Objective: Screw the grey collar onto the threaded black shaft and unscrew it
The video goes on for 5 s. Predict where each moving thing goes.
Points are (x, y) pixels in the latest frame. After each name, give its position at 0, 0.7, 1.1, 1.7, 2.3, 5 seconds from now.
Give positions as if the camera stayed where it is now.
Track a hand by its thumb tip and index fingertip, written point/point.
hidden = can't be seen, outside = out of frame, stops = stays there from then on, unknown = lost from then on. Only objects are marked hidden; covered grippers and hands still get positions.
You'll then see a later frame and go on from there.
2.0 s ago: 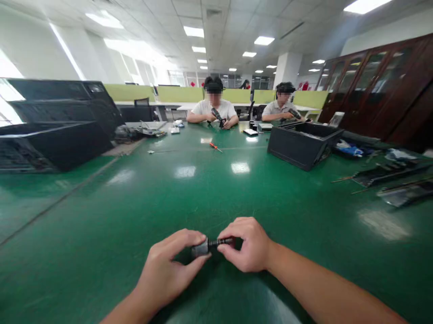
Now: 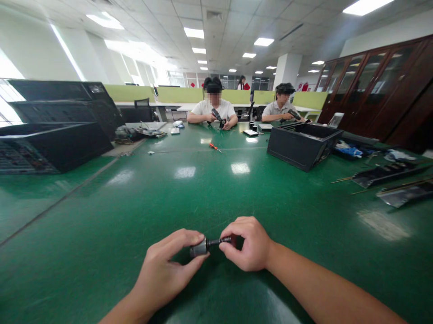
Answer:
right hand: (222, 247)/(222, 247) (224, 245)/(226, 246) (224, 244)/(227, 245) (227, 243)/(230, 244) (229, 242)/(231, 243) (211, 287)/(201, 287)

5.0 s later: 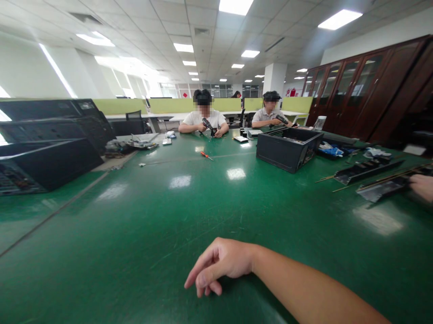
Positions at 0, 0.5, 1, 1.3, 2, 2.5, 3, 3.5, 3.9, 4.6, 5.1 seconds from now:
black shaft with grey collar: hidden hidden (152, 259) (212, 269) (200, 253) (202, 256) (201, 255) (201, 256) (200, 255) stops
small coil spring: hidden hidden hidden (221, 266) (211, 249) (213, 252) (213, 251) (213, 252) (213, 251) (213, 250) (211, 248)
right hand: (195, 291)/(187, 294) (195, 297)/(186, 293) (209, 235)/(207, 216) (225, 209)/(217, 210) (207, 261)/(204, 252) (208, 261)/(207, 257) (208, 260)/(208, 257) (208, 260)/(208, 256) (208, 259)/(208, 256) stops

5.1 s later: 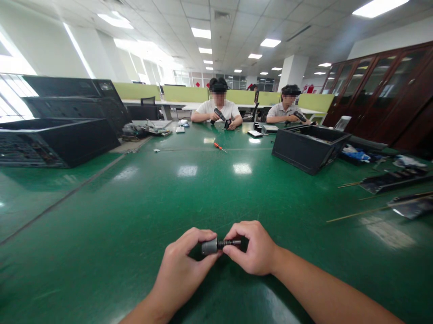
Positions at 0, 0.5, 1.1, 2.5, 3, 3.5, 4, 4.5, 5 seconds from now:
black shaft with grey collar: (216, 246) (215, 244) (213, 243) (212, 241) (210, 240) (209, 239) (208, 238) stops
small coil spring: (229, 242) (230, 240) (231, 239) (233, 238) (235, 236) (236, 236) stops
left hand: (217, 250)/(215, 240) (216, 247)/(214, 238) (214, 248)/(212, 237) (212, 246)/(210, 236) (212, 244)/(209, 235) (211, 243)/(208, 234) (210, 241)/(207, 232) stops
right hand: (225, 250)/(228, 248) (226, 248)/(228, 246) (228, 247)/(229, 245) (229, 244)/(231, 244) (231, 243)/(233, 242) (232, 242)/(234, 242) stops

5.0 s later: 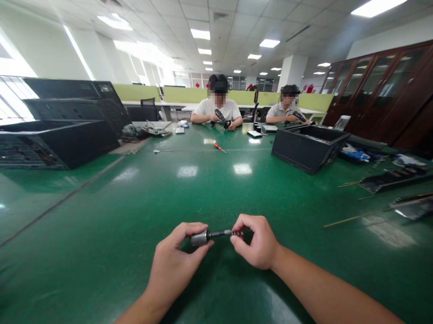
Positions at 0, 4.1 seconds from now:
left hand: (208, 241)/(205, 231) (172, 258)/(169, 241)
right hand: (234, 241)/(235, 240) (241, 220)/(237, 205)

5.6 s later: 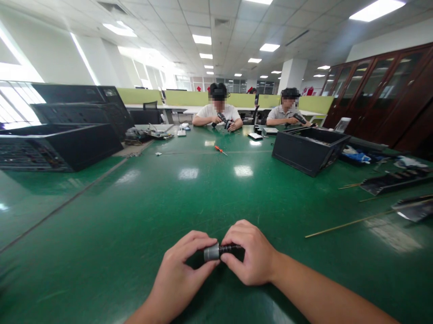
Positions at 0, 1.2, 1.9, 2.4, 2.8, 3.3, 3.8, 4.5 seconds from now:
black shaft with grey collar: (217, 252) (215, 253) (215, 254) (214, 253) (213, 252) (212, 251) (211, 249) (209, 247)
left hand: (214, 256)/(217, 245) (212, 258)/(216, 247) (210, 255)/(215, 246) (209, 255)/(214, 247) (209, 254)/(213, 245) (209, 252)/(214, 244) (208, 251)/(212, 243) (205, 250)/(208, 242)
right hand: (224, 258)/(223, 253) (222, 258)/(222, 256) (223, 257)/(225, 256) (223, 255)/(225, 256) (224, 254)/(225, 255) (225, 252)/(226, 253) (227, 250)/(229, 251) (229, 247)/(230, 249)

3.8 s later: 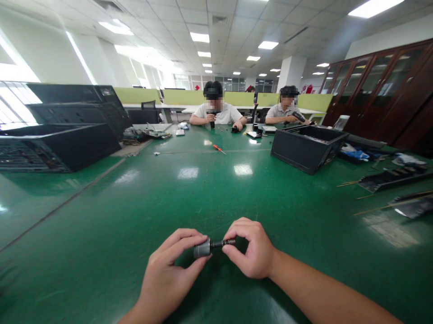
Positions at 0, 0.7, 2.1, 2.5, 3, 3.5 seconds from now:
small coil spring: (229, 242) (230, 240) (234, 237) (235, 236) (236, 235) (240, 234)
left hand: (205, 250)/(209, 241) (203, 248)/(206, 240) (201, 247)/(204, 238) (200, 248)/(203, 238) (200, 247)/(202, 237) (200, 247)/(200, 236)
right hand: (225, 248)/(226, 249) (227, 245)/(228, 247) (229, 243)/(232, 244) (231, 243)/(233, 245) (232, 240)/(234, 243) (238, 239)/(242, 244)

